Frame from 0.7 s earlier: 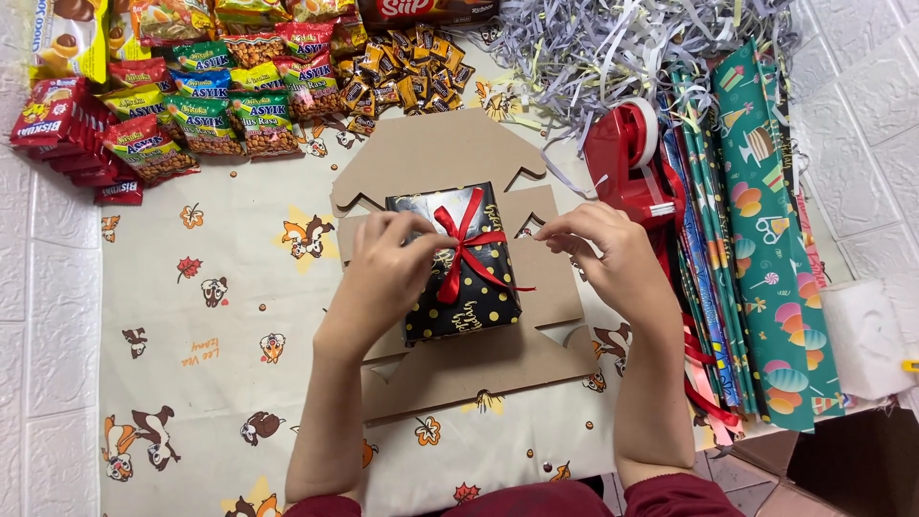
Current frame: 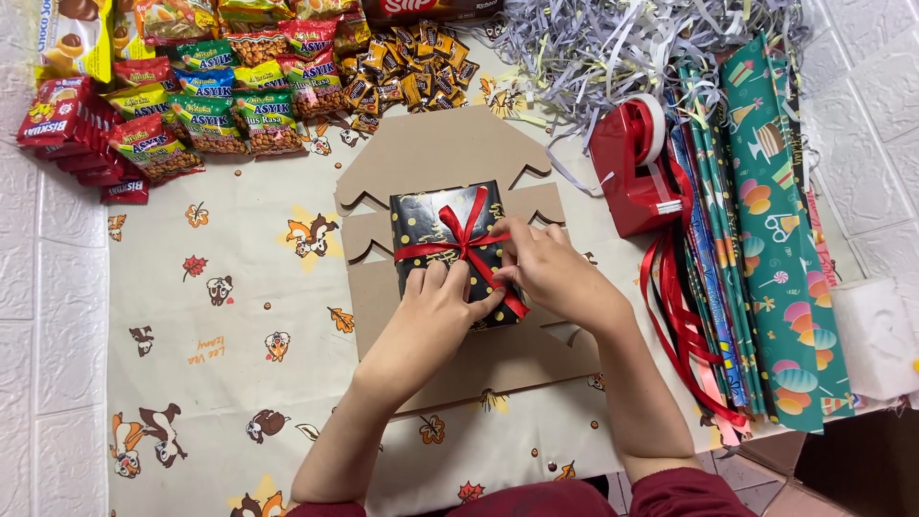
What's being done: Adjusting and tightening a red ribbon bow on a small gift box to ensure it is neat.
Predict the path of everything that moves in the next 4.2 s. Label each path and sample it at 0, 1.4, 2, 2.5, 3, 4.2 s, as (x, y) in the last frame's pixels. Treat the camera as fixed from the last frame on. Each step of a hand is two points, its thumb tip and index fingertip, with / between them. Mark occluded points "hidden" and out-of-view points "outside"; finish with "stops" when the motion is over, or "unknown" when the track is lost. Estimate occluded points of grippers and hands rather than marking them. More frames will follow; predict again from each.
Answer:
left hand: (461, 306)/(496, 299) (453, 311)/(495, 298) (358, 235)/(360, 202) (386, 248)/(385, 202) (302, 197)/(337, 177) (351, 234)/(354, 192)
right hand: (496, 274)/(494, 235) (505, 283)/(513, 199) (531, 213)/(526, 174) (523, 236)/(504, 199) (543, 245)/(549, 221) (522, 227)/(498, 182)

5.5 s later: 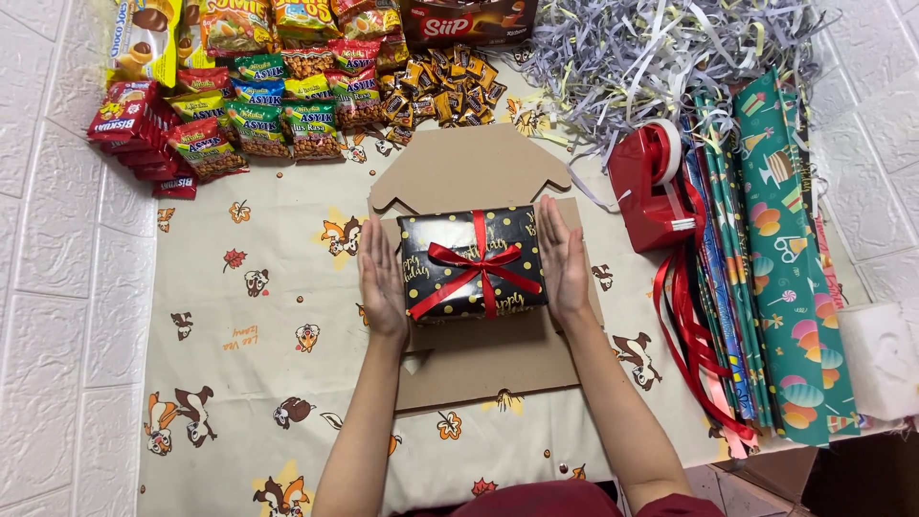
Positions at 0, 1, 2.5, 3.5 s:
black polka-dot gift box with red ribbon bow: (471, 264) (471, 272) (469, 251) (463, 243)
left hand: (366, 260)/(365, 222) (388, 261)/(384, 230) (457, 312)/(416, 242) (421, 275)/(391, 240)
right hand: (580, 230)/(550, 198) (548, 239)/(533, 235) (533, 242)/(538, 218) (485, 289)/(547, 216)

